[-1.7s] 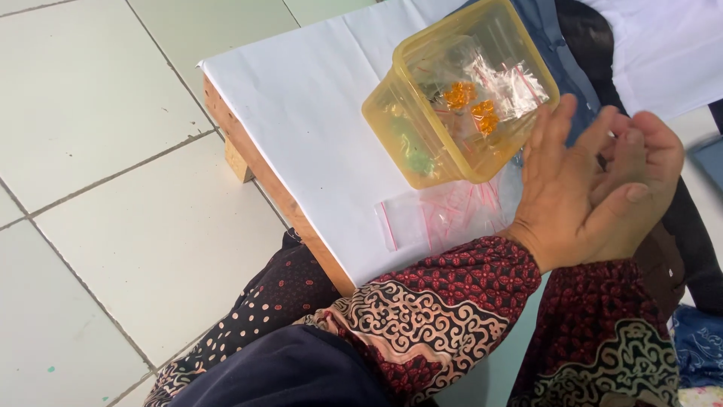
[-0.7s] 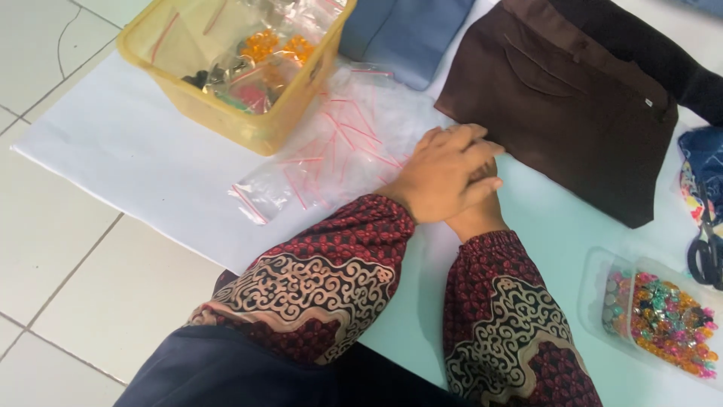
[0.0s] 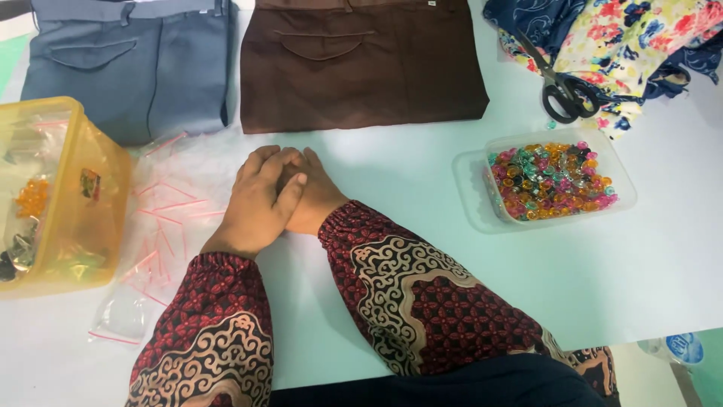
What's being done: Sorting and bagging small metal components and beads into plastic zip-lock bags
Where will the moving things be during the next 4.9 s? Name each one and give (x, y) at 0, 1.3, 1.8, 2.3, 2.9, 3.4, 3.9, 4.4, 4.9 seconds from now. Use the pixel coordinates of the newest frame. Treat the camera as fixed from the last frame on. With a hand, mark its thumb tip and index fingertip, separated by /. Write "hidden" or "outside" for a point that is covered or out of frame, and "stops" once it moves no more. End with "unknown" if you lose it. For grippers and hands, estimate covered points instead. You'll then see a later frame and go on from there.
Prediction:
left hand: (304, 178)/(297, 156) (263, 165)/(260, 145) (249, 160)/(252, 157) (310, 186)/(305, 161) (492, 161)/(488, 134) (508, 206)/(502, 152) (505, 215)/(504, 158) stops
right hand: (262, 200)/(263, 172) (269, 160)/(256, 152) (302, 137)/(295, 126) (552, 123)/(539, 118) (583, 143)/(562, 142) (565, 160)/(543, 148) (572, 154)/(549, 148) (557, 168)/(537, 162) (566, 153)/(546, 148)

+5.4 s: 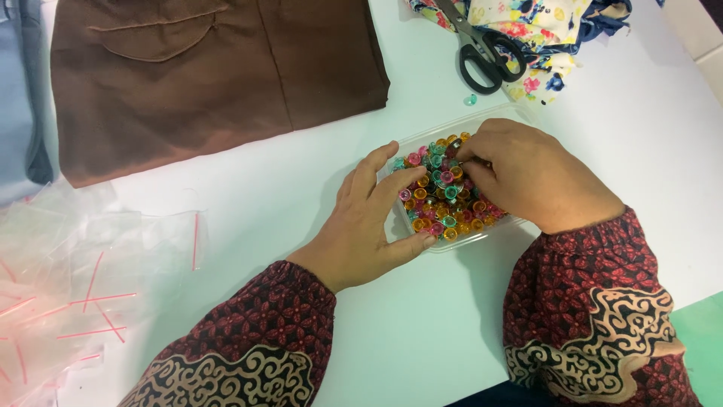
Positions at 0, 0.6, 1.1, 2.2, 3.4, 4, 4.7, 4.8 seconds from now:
round metal button: hidden hidden hidden hidden hidden (391, 230) (343, 271) (343, 272)
left hand: (428, 239)/(421, 172) (328, 139)/(351, 134) (379, 180)/(390, 166) (402, 207)/(403, 171) (400, 208)/(402, 172) (392, 195)/(389, 156) (354, 236)/(360, 245) (355, 234)/(360, 245)
right hand: (469, 165)/(460, 164) (352, 282)/(350, 286) (406, 218)/(397, 207) (467, 154)/(448, 142) (500, 168)/(499, 176) (403, 232)/(403, 223) (356, 273)/(355, 271) (356, 276)/(350, 269)

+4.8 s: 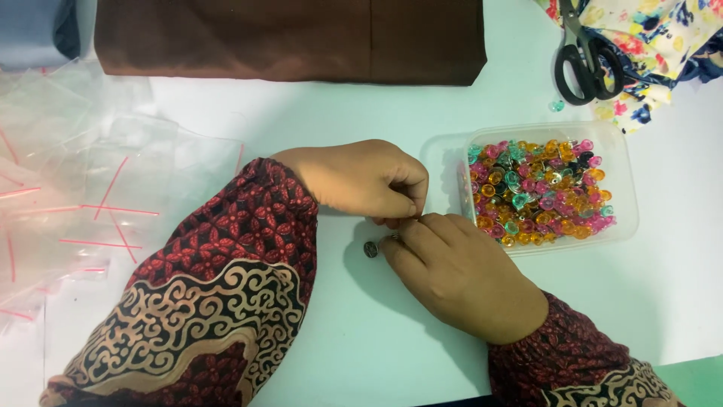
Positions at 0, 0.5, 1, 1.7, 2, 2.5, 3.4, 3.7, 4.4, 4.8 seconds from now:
left hand: (409, 209)/(409, 222) (410, 199)/(418, 210) (468, 247)/(477, 215) (461, 239)/(469, 214) (450, 233)/(463, 213) (448, 224)/(461, 215) (478, 211)/(494, 191) (469, 199)/(475, 197) (465, 182)/(474, 193) (449, 162)/(462, 161)
right hand: (396, 253)/(392, 243) (531, 173)/(521, 172) (524, 191)/(525, 162) (481, 230)/(482, 199) (537, 184)/(530, 171) (501, 198)/(492, 174) (500, 195)/(501, 191) (519, 189)/(505, 178) (500, 179)/(484, 164) (502, 175)/(494, 164)

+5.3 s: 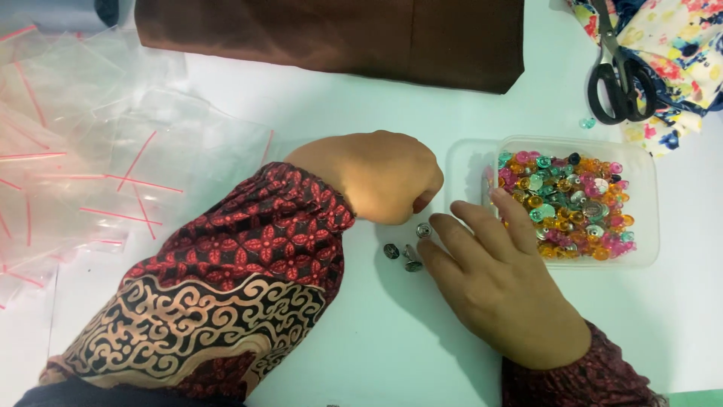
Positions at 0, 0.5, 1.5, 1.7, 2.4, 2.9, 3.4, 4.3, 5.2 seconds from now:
left hand: (390, 198)/(404, 216) (497, 197)/(501, 198) (490, 240)/(488, 227) (488, 240)/(491, 225) (514, 202)/(515, 211) (507, 203)/(517, 206) (492, 195)/(498, 205) (398, 193)/(409, 205) (413, 224)/(417, 215)
right hand: (433, 249)/(426, 246) (601, 186)/(591, 175) (557, 220)/(546, 201) (561, 211)/(544, 209) (561, 201)/(556, 191) (539, 190)/(532, 184) (542, 190)/(539, 189) (443, 214)/(431, 218) (456, 167)/(443, 142)

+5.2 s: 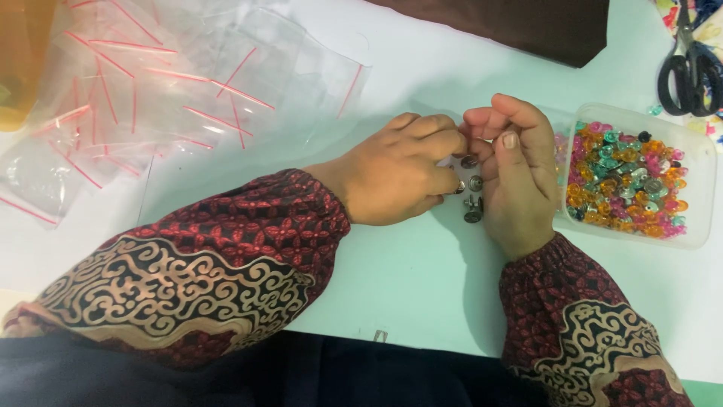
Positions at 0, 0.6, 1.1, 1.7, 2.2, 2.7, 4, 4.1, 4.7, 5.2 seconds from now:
round metal button: (472, 216) (472, 216) (486, 206) (472, 199) (472, 199) (472, 199) (472, 199) (472, 199) (474, 202) (475, 205)
round metal button: hidden hidden hidden hidden hidden (451, 177) (451, 177) (451, 177) (446, 188) (442, 197)
round metal button: (469, 162) (469, 162) (471, 161) (449, 162) stops
left hand: (439, 193)/(447, 183) (431, 199)/(454, 167) (441, 229)/(474, 190) (435, 213)/(451, 181) (437, 209)/(452, 184) (443, 202)/(445, 193) (449, 210)/(425, 204) (448, 205)/(425, 203) (448, 175)/(456, 178) (446, 188)/(425, 190)
right hand: (509, 132)/(498, 101) (497, 184)/(480, 156) (476, 217)/(480, 174) (495, 180)/(480, 157) (498, 178)/(482, 161) (483, 184)/(474, 185) (486, 178)/(482, 180) (483, 174)/(483, 177) (473, 197)/(475, 202) (476, 201)/(492, 205)

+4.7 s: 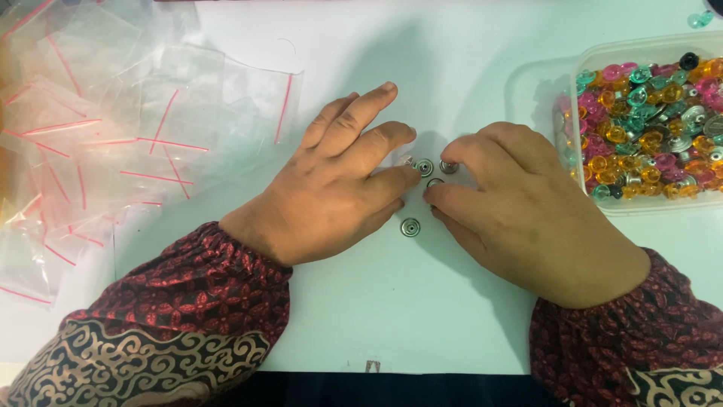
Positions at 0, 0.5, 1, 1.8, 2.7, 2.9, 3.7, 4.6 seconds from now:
round metal button: (409, 188) (405, 199) (404, 201) stops
round metal button: (406, 162) (406, 162) (406, 162) (406, 162) (404, 164) (403, 167) (398, 181) (404, 178)
left hand: (402, 174)/(409, 176) (405, 189)/(380, 197) (406, 189)/(389, 202) (399, 182)/(385, 190) (382, 181)/(406, 169) (386, 184)/(402, 182) (364, 188)/(390, 189) (354, 155)/(372, 156)
right hand: (440, 193)/(444, 199) (446, 197)/(465, 198) (470, 184)/(453, 177) (476, 179)/(436, 160) (456, 172)/(437, 162) (454, 173)/(438, 162) outside outside

